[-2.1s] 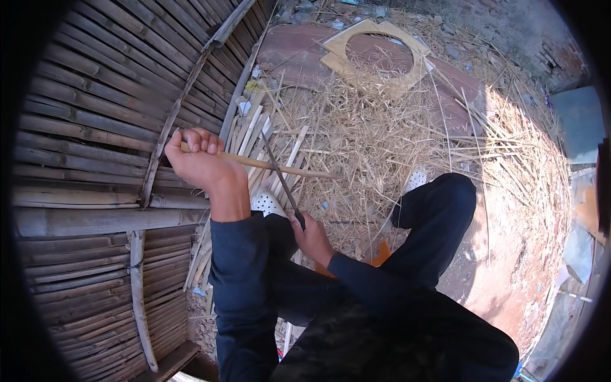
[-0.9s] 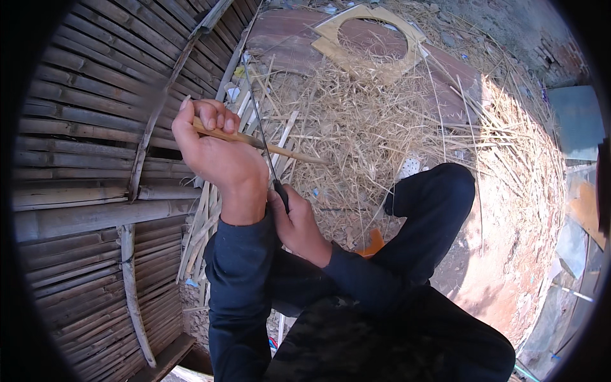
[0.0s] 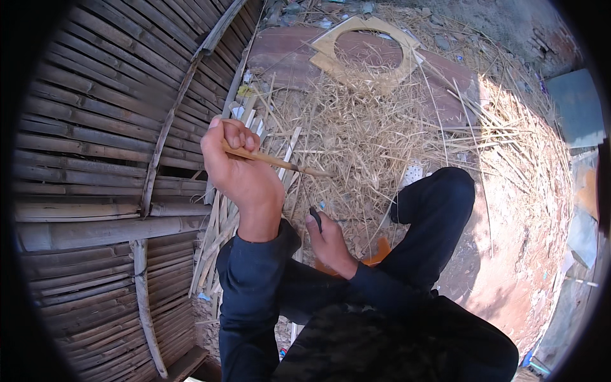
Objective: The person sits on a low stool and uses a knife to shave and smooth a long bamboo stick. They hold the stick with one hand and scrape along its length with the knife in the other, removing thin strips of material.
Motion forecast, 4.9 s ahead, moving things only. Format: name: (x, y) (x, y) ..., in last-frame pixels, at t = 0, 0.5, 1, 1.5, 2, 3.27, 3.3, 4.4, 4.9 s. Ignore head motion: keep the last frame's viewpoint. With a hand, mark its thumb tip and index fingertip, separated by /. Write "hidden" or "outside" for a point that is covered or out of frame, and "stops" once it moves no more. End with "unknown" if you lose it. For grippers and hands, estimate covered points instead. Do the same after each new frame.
thin bamboo stick: (277, 162) (290, 168) (289, 172) (286, 167) (281, 168) (285, 172) (286, 175) (288, 168) (285, 164)
black kitchen knife: (305, 195) (318, 185) (308, 187) (310, 189) (317, 179) (320, 181) (321, 183) (284, 178) (304, 171)
left hand: (210, 122)/(228, 143) (249, 115)/(256, 151) (235, 123)/(248, 156) (224, 121)/(240, 151) (225, 124)/(239, 152) (228, 128)/(242, 158) (232, 130)/(246, 160) (216, 122)/(230, 152) (212, 117)/(226, 146)
right hand: (309, 216)/(311, 224) (320, 201)/(323, 211) (314, 212)/(315, 218) (318, 213)/(321, 220) (331, 209)/(339, 214) (326, 208)/(336, 212) (330, 207)/(340, 210) (295, 212)/(306, 218) (311, 202)/(311, 222)

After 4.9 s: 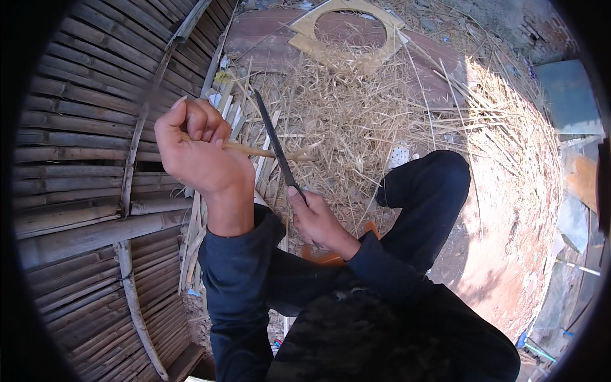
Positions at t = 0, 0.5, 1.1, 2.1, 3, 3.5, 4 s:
thin bamboo stick: (256, 152) (255, 151) (247, 153) (250, 159) (246, 162) (240, 161) (251, 150)
black kitchen knife: (282, 159) (298, 163) (299, 163) (266, 165) (286, 159) (289, 165) (319, 138)
left hand: (172, 105)/(189, 136) (173, 106)/(190, 136) (168, 106)/(184, 137) (178, 107)/(200, 138) (158, 114)/(183, 141) (148, 125)/(169, 146) (163, 84)/(182, 99)
right hand: (290, 192)/(292, 213) (309, 182)/(305, 210) (302, 178)/(303, 195) (278, 198)/(282, 202) (293, 173)/(295, 200) (300, 183)/(302, 200) (301, 198)/(304, 199)

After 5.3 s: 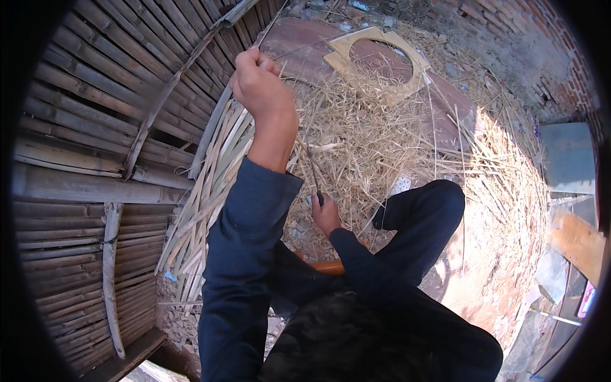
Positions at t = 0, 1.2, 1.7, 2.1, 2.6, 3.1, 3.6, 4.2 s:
thin bamboo stick: (300, 139) (302, 136) (290, 137) (286, 131) (276, 134) (266, 135) (297, 132) (306, 133)
black kitchen knife: (314, 174) (312, 166) (308, 140) (314, 166) (304, 172) (297, 166) (318, 177) (354, 153)
left hand: (248, 48)/(259, 67) (254, 41)/(264, 64) (237, 51)/(247, 71) (227, 52)/(239, 69) (199, 71)/(210, 89) (189, 75)/(196, 94) (255, 46)/(269, 73) (300, 15)/(303, 55)
right hand: (309, 194)/(315, 203) (313, 194)/(317, 195) (302, 185)/(306, 190) (308, 199)/(310, 209) (305, 197)/(308, 199) (299, 196)/(304, 199) (314, 196)/(315, 202) (328, 192)/(324, 197)

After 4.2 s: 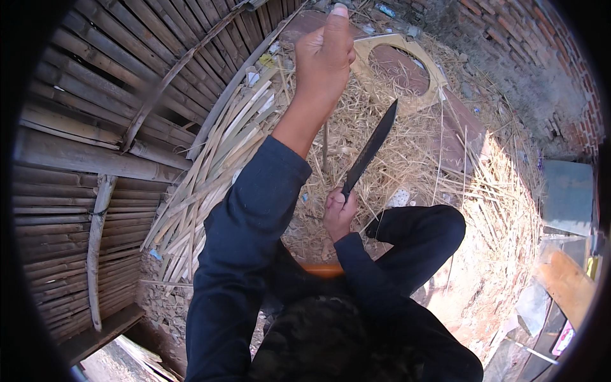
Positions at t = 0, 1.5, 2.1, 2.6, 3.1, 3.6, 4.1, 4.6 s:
thin bamboo stick: (326, 134) (321, 116) (310, 134) (346, 146) (343, 145) (319, 144) (315, 149) (313, 145)
black kitchen knife: (364, 159) (321, 159) (279, 149) (319, 180) (315, 159) (279, 161) (305, 178) (309, 167)
left hand: (345, 11)/(338, 53) (287, 15)/(291, 56) (232, 69)/(238, 107) (294, 143)/(272, 167) (284, 126)/(268, 155) (241, 110)/(242, 142) (243, 107)/(243, 140) (256, 101)/(252, 133)
right hand: (331, 194)/(326, 198) (314, 187)/(309, 197) (289, 186)/(286, 198) (314, 190)/(314, 204) (312, 191)/(304, 210) (290, 197)/(280, 214) (296, 188)/(291, 200) (310, 184)/(311, 199)

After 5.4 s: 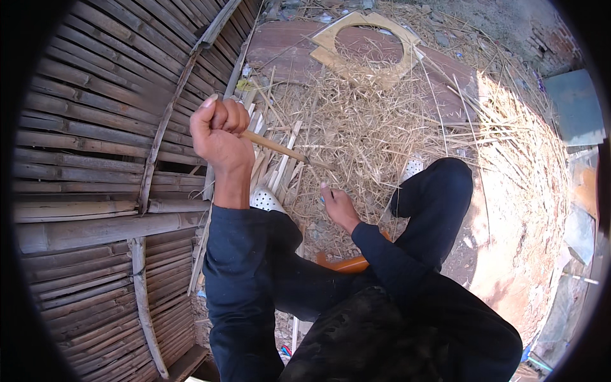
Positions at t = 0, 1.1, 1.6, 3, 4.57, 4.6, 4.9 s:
thin bamboo stick: (272, 145) (305, 138) (290, 133) (289, 141) (226, 162) (227, 162) (222, 166)
black kitchen knife: (317, 177) (334, 171) (334, 172) (335, 176) (344, 201) (343, 204) (339, 203)
left hand: (215, 106)/(222, 134) (260, 72)/(259, 106) (237, 70)/(240, 100) (242, 75)/(244, 108) (95, 172)/(118, 188) (103, 168)/(125, 184) (110, 153)/(138, 169)
right hand: (323, 192)/(327, 204) (339, 188)/(337, 201) (338, 186)/(339, 198) (340, 194)/(342, 202) (351, 207)/(345, 223) (350, 208)/(344, 224) (349, 229)/(350, 247)

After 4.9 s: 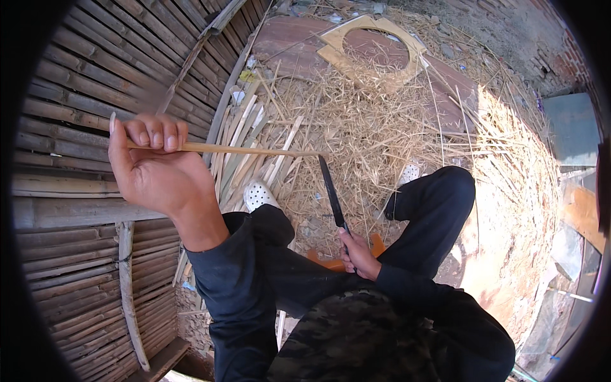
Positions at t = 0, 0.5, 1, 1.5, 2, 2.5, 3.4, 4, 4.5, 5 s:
thin bamboo stick: (229, 149) (247, 161) (295, 148) (292, 156) (295, 142) (309, 134) (309, 125) (307, 128) (296, 134) (306, 138)
black kitchen knife: (334, 201) (332, 164) (284, 177) (299, 174) (311, 170) (321, 166) (332, 161) (327, 165) (325, 175) (331, 176)
left hand: (110, 124)/(139, 144) (83, 130)/(124, 168) (199, 103)/(215, 138) (195, 123)/(215, 158) (208, 101)/(226, 135) (244, 76)/(255, 115) (260, 62)/(271, 98) (239, 63)/(248, 103) (214, 79)/(227, 113) (237, 61)/(248, 99)
right hand: (343, 227)/(343, 246) (343, 216)/(336, 220) (298, 212)/(299, 217) (306, 203)/(312, 209) (318, 197)/(320, 205) (328, 181)/(329, 193) (346, 174)/(337, 198) (335, 181)/(330, 203) (327, 187)/(330, 198) (332, 187)/(333, 206)

